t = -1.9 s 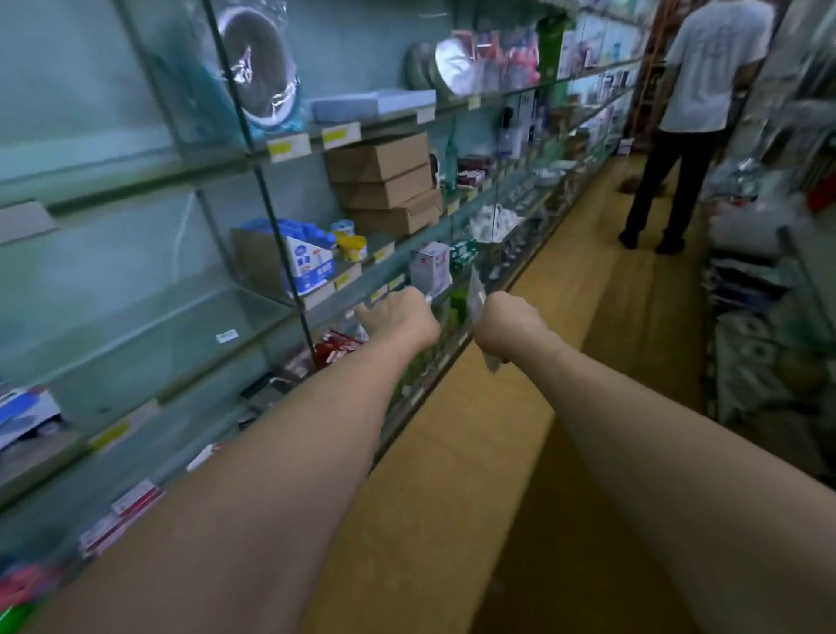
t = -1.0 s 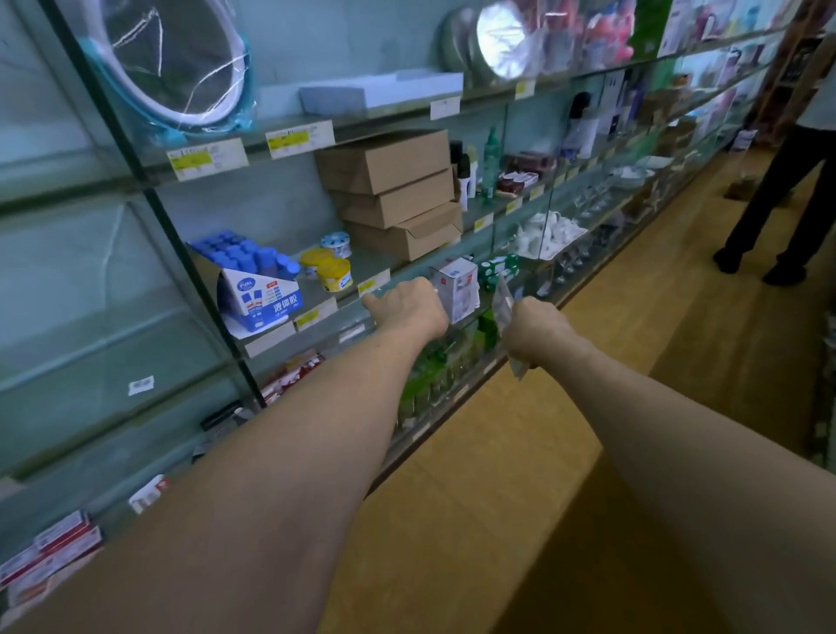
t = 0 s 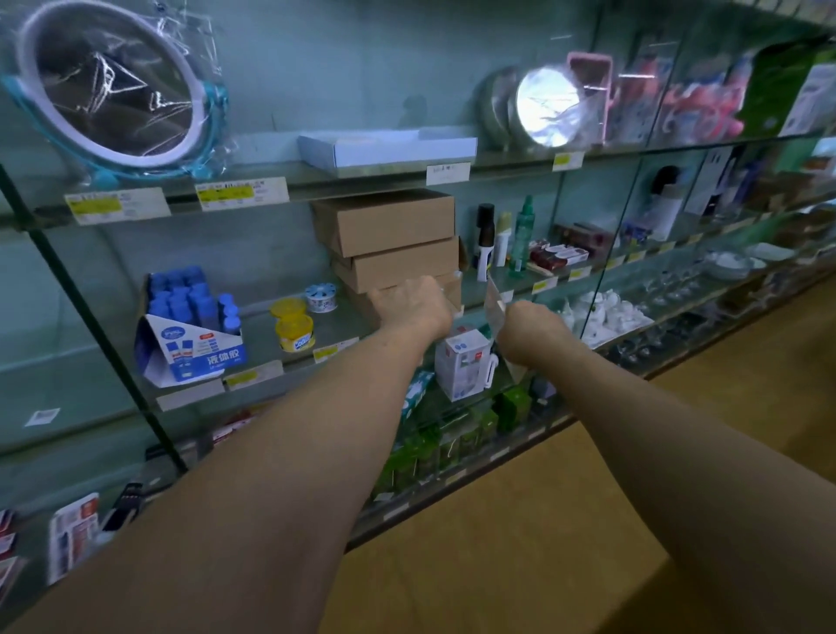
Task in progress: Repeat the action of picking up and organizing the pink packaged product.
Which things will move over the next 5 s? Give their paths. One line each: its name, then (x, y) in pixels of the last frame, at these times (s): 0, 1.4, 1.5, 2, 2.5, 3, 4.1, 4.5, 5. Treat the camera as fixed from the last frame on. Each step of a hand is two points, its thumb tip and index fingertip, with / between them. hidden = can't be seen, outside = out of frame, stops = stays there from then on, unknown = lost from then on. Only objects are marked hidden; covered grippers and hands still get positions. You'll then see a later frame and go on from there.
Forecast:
pink cartoon packaged pocket mirror: (495, 307) (488, 144) (491, 123) (470, 72) (400, 80) (390, 96) (415, 102) (407, 115) (405, 135)
pale blue packaged pocket mirror: hidden hidden hidden hidden (361, 65) (347, 96) (382, 105) (373, 112) (354, 103)
left hand: (438, 308)/(434, 309) (444, 148)/(444, 148) (441, 127)/(448, 124) (405, 78)/(414, 80) (349, 79)/(351, 82) (344, 70)/(342, 80) (371, 97)/(378, 100) (362, 110)/(370, 112) (344, 96)/(355, 94)
right hand: (507, 331)/(509, 333) (497, 160)/(507, 167) (501, 138)/(508, 145) (498, 90)/(486, 91) (424, 91)/(417, 93) (397, 98)/(391, 99) (403, 93)/(406, 98) (417, 119)/(400, 104) (415, 120)/(411, 130)

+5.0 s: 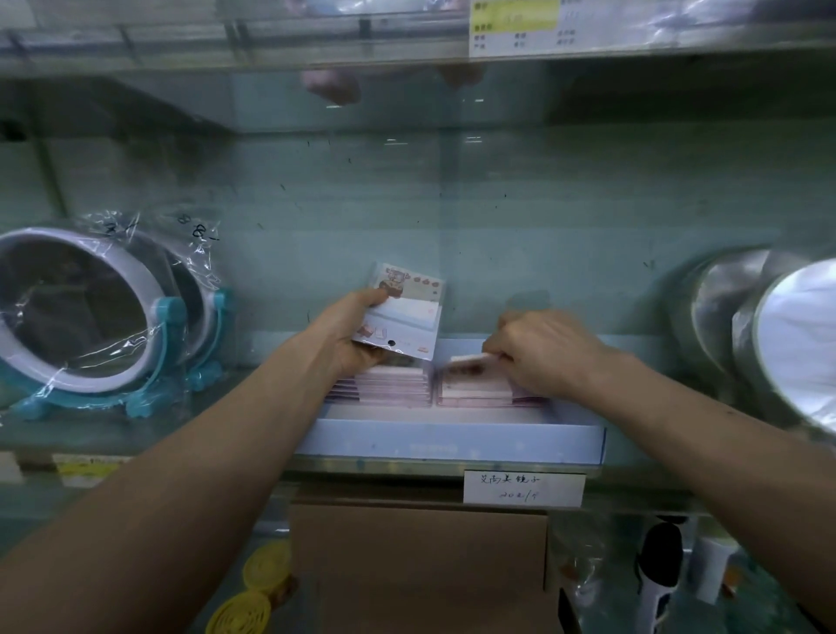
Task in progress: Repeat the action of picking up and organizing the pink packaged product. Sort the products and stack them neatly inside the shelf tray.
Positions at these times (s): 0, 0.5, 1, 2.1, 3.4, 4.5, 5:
pale blue packaged pocket mirror: (402, 311) (411, 315) (477, 374) (469, 412) hidden hidden hidden
left hand: (391, 301)/(402, 301) (398, 308)/(408, 307) (433, 312)/(436, 314) (477, 426)/(466, 412) (364, 419)/(356, 332) outside outside
right hand: (502, 344)/(497, 354) (474, 376)/(481, 379) (508, 350)/(478, 360) (482, 440)/(468, 431) (377, 423)/(358, 394) outside outside

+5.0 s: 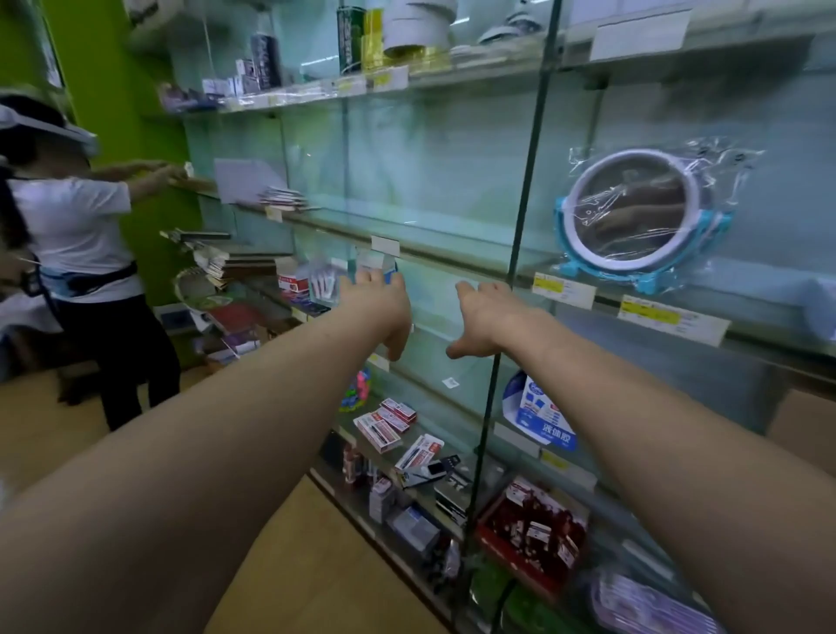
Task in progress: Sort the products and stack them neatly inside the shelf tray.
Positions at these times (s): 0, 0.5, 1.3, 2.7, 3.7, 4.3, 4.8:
left hand: (395, 356)/(389, 268) (375, 279)/(370, 210) (360, 243)/(355, 189) (305, 206)/(309, 174) (295, 198)/(299, 171) (287, 191)/(287, 187) (283, 179)/(286, 181)
right hand: (446, 349)/(463, 285) (425, 269)/(438, 221) (389, 236)/(403, 201) (319, 200)/(334, 179) (303, 197)/(316, 179) (286, 192)/(300, 181) (292, 189)/(303, 188)

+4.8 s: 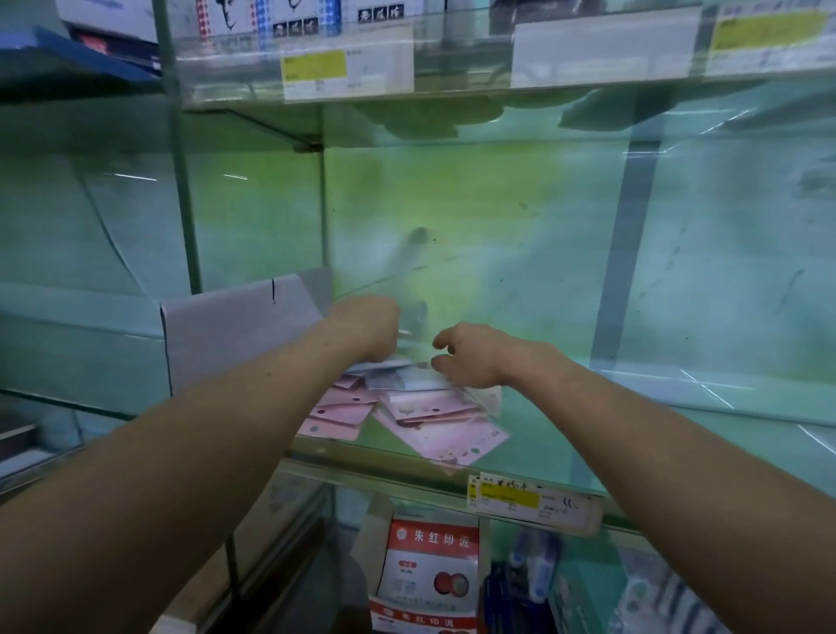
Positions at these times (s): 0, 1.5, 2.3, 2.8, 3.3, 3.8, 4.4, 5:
pink cartoon packaged pocket mirror: (426, 401) (523, 366) outside hidden hidden hidden hidden hidden
pale blue packaged pocket mirror: (379, 363) (452, 367) (768, 448) hidden hidden hidden hidden hidden
left hand: (383, 324)/(378, 326) (424, 365)/(421, 379) (764, 395)/(722, 409) unknown
right hand: (434, 355)/(435, 339) (553, 374)/(554, 386) outside unknown

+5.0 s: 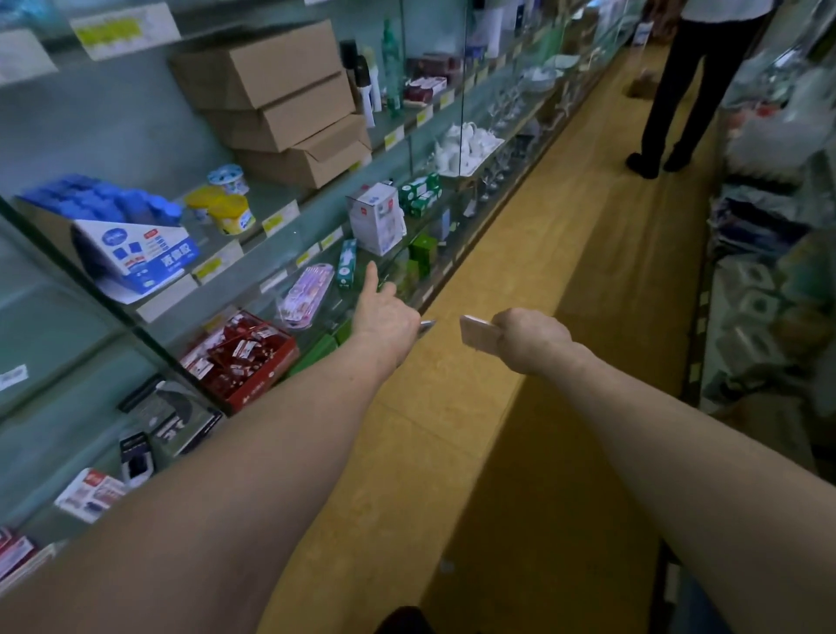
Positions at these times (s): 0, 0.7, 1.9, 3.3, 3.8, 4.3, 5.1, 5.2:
pink cartoon packaged pocket mirror: (479, 335) (494, 207) (442, 5) outside outside outside outside outside
pale blue packaged pocket mirror: (425, 327) (459, 205) (399, 25) outside outside outside outside outside
left hand: (395, 331)/(396, 333) (437, 208)/(439, 213) (401, 13)/(381, 28) outside outside outside outside outside
right hand: (498, 346)/(490, 331) (514, 206)/(503, 204) (445, 12)/(432, 21) outside outside outside outside outside

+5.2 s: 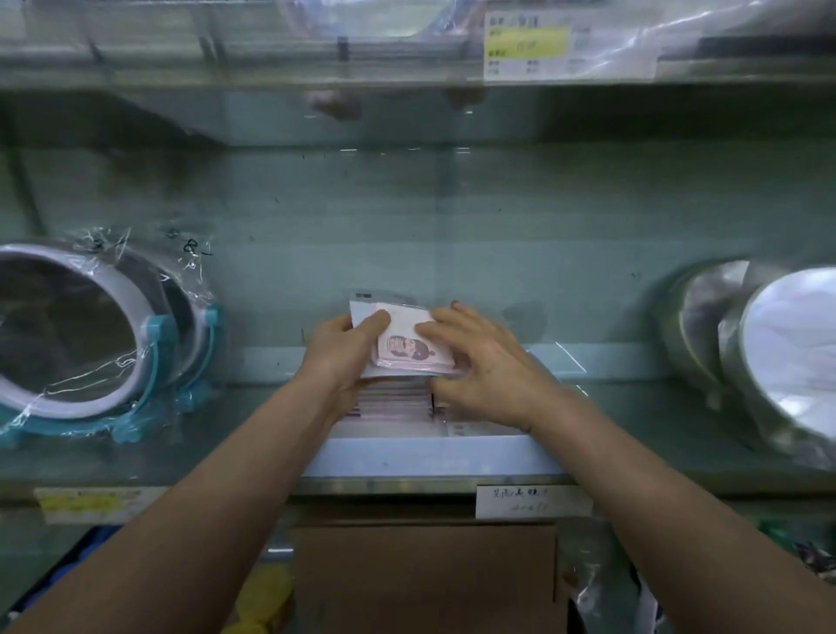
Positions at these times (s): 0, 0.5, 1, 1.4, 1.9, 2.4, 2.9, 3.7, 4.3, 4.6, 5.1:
pink cartoon packaged pocket mirror: (415, 340) (457, 336) (463, 387) (467, 397) (467, 397) (467, 397) (467, 397) (467, 397) (467, 397) hidden hidden
pale blue packaged pocket mirror: (367, 329) (380, 333) (382, 335) (445, 351) (483, 348) (462, 425) (473, 427) (461, 425) hidden hidden hidden
left hand: (385, 318)/(391, 323) (347, 310)/(360, 323) (350, 308)/(364, 320) (418, 335)/(420, 335) (444, 314)/(443, 360) (430, 411)/(438, 418) (459, 440)/(449, 430) (430, 395)/(419, 374) (423, 383)/(413, 360) (423, 425)/(411, 391) (333, 551)/(331, 474)
right hand: (432, 376)/(416, 320) (491, 334)/(471, 332) (498, 388)/(470, 384) (455, 335)/(449, 325) (489, 325)/(464, 318) (480, 429)/(493, 446) (494, 462)/(485, 432) (470, 417)/(455, 404) (473, 421)/(455, 421) (461, 453)/(440, 443) (372, 619)/(359, 560)

